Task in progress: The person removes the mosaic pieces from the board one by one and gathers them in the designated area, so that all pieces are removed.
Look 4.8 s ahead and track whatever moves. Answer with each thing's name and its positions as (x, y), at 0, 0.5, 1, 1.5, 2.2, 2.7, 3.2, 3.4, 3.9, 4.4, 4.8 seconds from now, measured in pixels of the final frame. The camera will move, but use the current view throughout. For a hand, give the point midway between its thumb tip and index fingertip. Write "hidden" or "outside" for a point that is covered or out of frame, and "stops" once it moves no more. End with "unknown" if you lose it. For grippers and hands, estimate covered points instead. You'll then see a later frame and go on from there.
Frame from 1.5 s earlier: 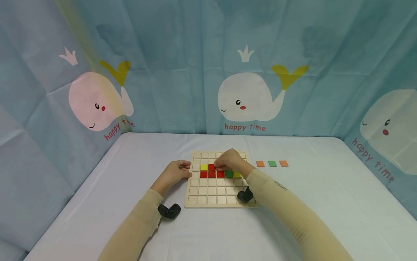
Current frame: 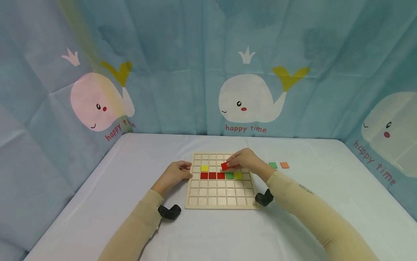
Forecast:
red square tile: (225, 166) (237, 163) (247, 162) (254, 161) (268, 160) (277, 160) (286, 159) (289, 159) (294, 161) (299, 163) (297, 164)
right hand: (223, 164) (235, 161) (246, 160) (253, 158) (267, 158) (277, 157) (286, 156) (289, 156) (295, 158) (300, 160) (299, 161)

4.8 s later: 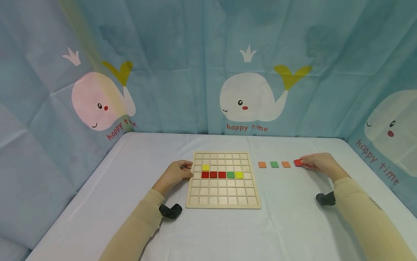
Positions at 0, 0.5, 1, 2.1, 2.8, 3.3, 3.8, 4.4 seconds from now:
right hand: (300, 160) (300, 160) (297, 156) (236, 158) (223, 160) (214, 163) (207, 164) (203, 165)

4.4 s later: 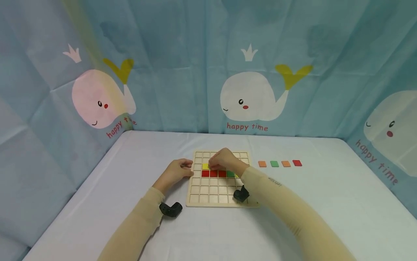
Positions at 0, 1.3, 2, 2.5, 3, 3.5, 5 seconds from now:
yellow square tile: (206, 166) (205, 165) (207, 165) (217, 167) (234, 166) (249, 161) (287, 159)
right hand: (204, 164) (202, 164) (202, 163) (215, 165) (233, 164) (248, 157) (286, 156)

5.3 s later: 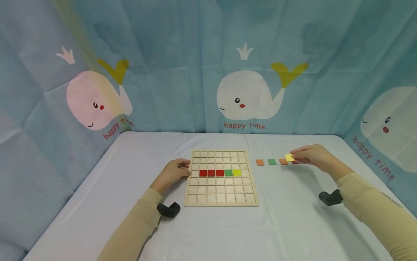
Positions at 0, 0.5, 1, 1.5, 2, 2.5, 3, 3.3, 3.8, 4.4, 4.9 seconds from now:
yellow square tile: (290, 157) (298, 158) (306, 160) stops
right hand: (289, 154) (299, 154) (306, 156) (309, 156) (307, 157) (308, 151) (277, 150) (264, 152) (250, 159) (242, 166) (238, 169)

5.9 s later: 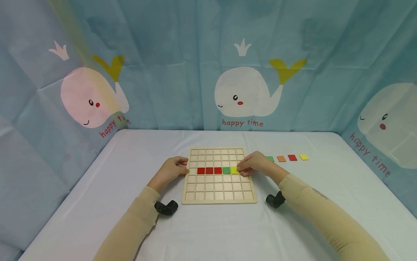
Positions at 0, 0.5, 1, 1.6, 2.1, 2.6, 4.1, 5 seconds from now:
yellow square tile: (235, 170) (235, 170) (235, 170) (240, 169) (253, 168) (261, 170) stops
right hand: (234, 169) (234, 167) (232, 167) (238, 166) (252, 166) (259, 169) stops

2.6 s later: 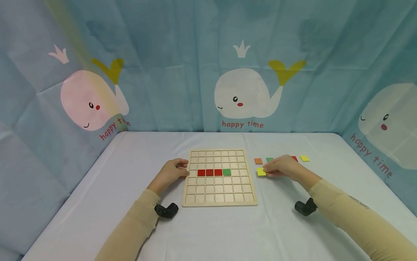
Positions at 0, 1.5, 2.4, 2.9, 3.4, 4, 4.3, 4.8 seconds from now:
right hand: (260, 170) (260, 170) (261, 170) (251, 164) (234, 170) (228, 170) (225, 170) (224, 171)

